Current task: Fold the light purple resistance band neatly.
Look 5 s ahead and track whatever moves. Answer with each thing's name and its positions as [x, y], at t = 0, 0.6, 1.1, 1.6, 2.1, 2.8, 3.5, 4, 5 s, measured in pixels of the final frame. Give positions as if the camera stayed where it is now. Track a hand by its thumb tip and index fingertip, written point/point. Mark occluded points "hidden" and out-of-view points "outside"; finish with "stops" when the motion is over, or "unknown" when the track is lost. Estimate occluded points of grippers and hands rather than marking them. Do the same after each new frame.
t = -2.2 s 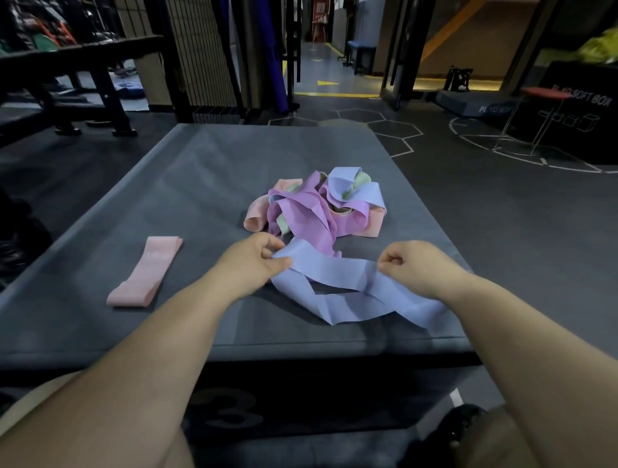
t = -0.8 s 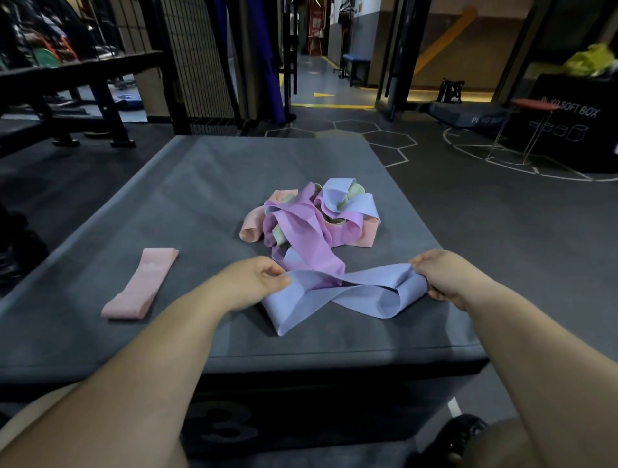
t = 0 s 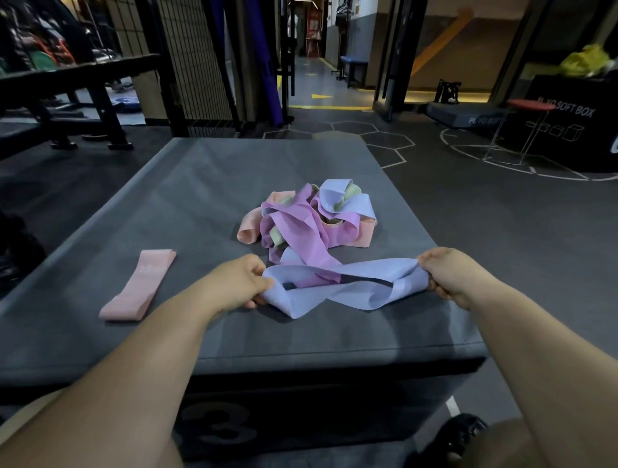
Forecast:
light purple resistance band: [346, 288] [343, 281] [338, 273] [343, 287] [347, 288] [346, 279] [344, 299] [343, 309] [325, 311]
left hand: [267, 281]/[265, 285] [271, 312]/[268, 288] [260, 282]/[258, 269] [278, 299]/[287, 273] [268, 309]/[274, 290] [250, 282]/[249, 277] [251, 295]/[251, 281] [253, 315]/[267, 296] [299, 323]/[300, 285]
right hand: [425, 268]/[421, 272] [418, 261]/[413, 267] [413, 267]/[419, 264] [415, 266]/[417, 257] [427, 278]/[408, 269] [422, 279]/[417, 271] [424, 286]/[432, 285] [422, 295]/[429, 291] [340, 321]/[326, 290]

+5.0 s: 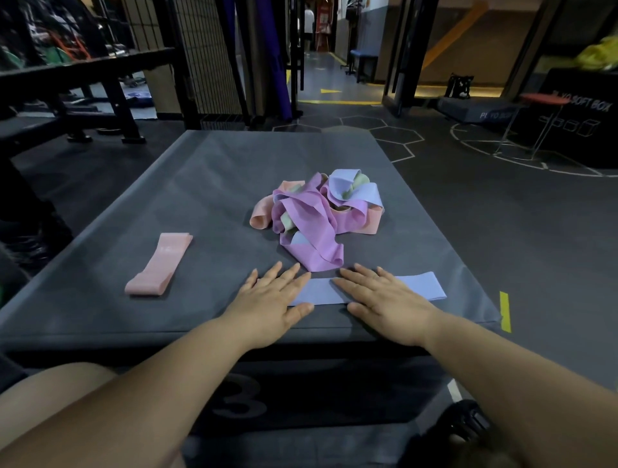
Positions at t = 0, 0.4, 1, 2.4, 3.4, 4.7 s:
light purple resistance band: [333, 290] [351, 290] [353, 290] [379, 284] [330, 281] [336, 289]
left hand: [308, 301]/[309, 267] [309, 302]/[309, 268] [309, 301]/[308, 267] [278, 304]/[270, 268] [296, 308]/[293, 261] [301, 288]/[297, 282]
right hand: [347, 300]/[334, 272] [388, 293]/[378, 265] [392, 293]/[389, 263] [293, 269]/[297, 276] [358, 265]/[360, 263] [377, 286]/[381, 288]

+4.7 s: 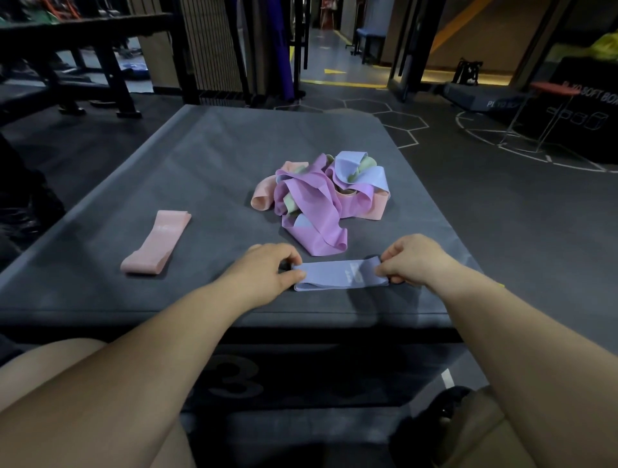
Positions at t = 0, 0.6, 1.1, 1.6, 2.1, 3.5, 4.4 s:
light purple resistance band: [339, 274] [339, 274] [343, 259] [346, 257] [348, 263] [341, 263] [347, 261]
left hand: [303, 272]/[299, 266] [301, 279]/[294, 266] [305, 261]/[302, 242] [297, 264]/[313, 255] [304, 263]/[320, 265] [308, 264]/[316, 242] [303, 249]/[294, 251]
right hand: [381, 273]/[385, 275] [382, 276]/[387, 274] [383, 254]/[381, 248] [395, 263]/[382, 252] [396, 270]/[378, 266] [360, 278]/[371, 243] [384, 243]/[391, 257]

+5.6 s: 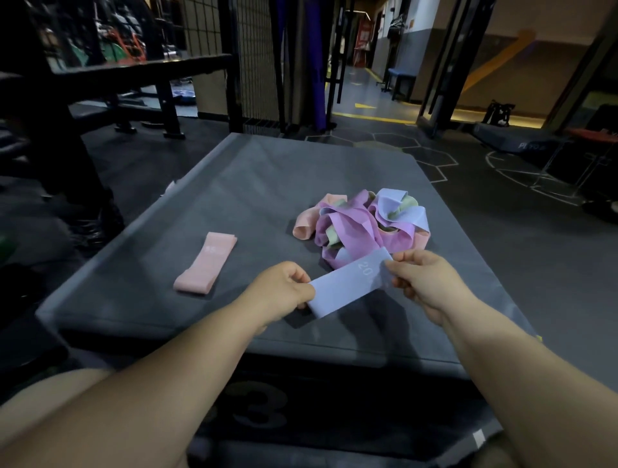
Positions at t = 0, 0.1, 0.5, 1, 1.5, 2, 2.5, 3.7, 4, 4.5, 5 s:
light purple resistance band: [349, 283] [337, 284] [267, 278] [191, 256] [167, 253] [171, 256] [160, 249] [162, 247] [162, 247] [164, 254] [176, 258]
folded pink resistance band: [207, 263] [207, 263] [207, 263] [207, 263] [207, 263] [207, 263] [207, 263] [201, 262] [193, 259] [175, 265] [175, 265]
left hand: [307, 293]/[310, 289] [294, 296]/[298, 292] [224, 295]/[226, 292] [153, 276]/[156, 276] [137, 270]/[130, 264] [141, 268]/[133, 263] [152, 271]/[146, 260] [197, 284]/[202, 279] [194, 275]/[196, 265] [142, 261]/[130, 269] [150, 267]/[145, 274]
right hand: [385, 262]/[390, 263] [372, 264]/[374, 264] [302, 258]/[296, 254] [225, 235]/[222, 228] [199, 226]/[188, 222] [201, 232]/[190, 229] [215, 222]/[218, 223] [236, 239]/[240, 241] [236, 235]/[234, 233] [201, 227]/[210, 240] [212, 233]/[221, 240]

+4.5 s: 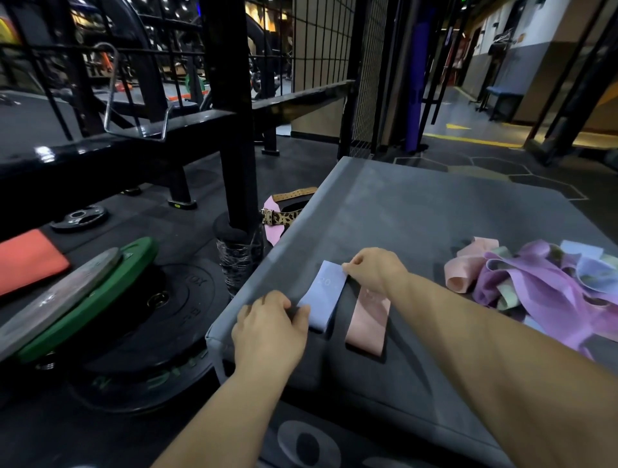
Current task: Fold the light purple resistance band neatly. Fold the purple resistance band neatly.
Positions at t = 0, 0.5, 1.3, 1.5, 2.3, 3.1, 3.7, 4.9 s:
purple resistance band: [550, 297] [550, 297] [550, 297] [550, 297] [550, 297] [563, 320] [598, 340] [573, 366]
left hand: [303, 300]/[288, 305] [310, 308]/[300, 312] [343, 326]/[330, 289] [340, 324]/[327, 291] [408, 314]/[393, 289] [564, 331]/[554, 343] [585, 311]/[548, 317] [561, 339]/[562, 334]
right hand: [346, 264]/[351, 278] [354, 270]/[360, 278] [346, 289]/[335, 264] [346, 289]/[334, 265] [439, 290]/[424, 269] [581, 331]/[587, 345] outside [599, 389]/outside

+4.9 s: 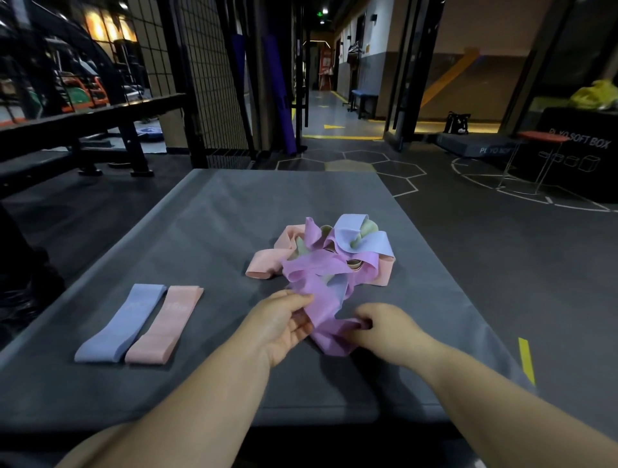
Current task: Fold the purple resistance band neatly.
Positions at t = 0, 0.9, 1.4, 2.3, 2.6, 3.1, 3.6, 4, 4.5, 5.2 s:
purple resistance band: [326, 317] [346, 318] [353, 325] [377, 337] [378, 333] [369, 333] [353, 317] [345, 317] [358, 314] [362, 316]
left hand: [313, 298]/[310, 294] [307, 290]/[291, 270] [314, 292]/[291, 284] [320, 368]/[313, 318] [323, 340]/[309, 309] [301, 322]/[305, 330] [272, 295]/[277, 305] [263, 299]/[269, 308] [264, 306]/[276, 307] [283, 311]/[271, 333]
right hand: [342, 329]/[365, 335] [376, 316]/[388, 322] [378, 321]/[415, 316] [419, 320]/[434, 314] [426, 316]/[442, 323] [431, 358]/[425, 325] [428, 316]/[429, 326] [421, 300]/[420, 309] [426, 288]/[433, 301] [441, 274]/[431, 279]

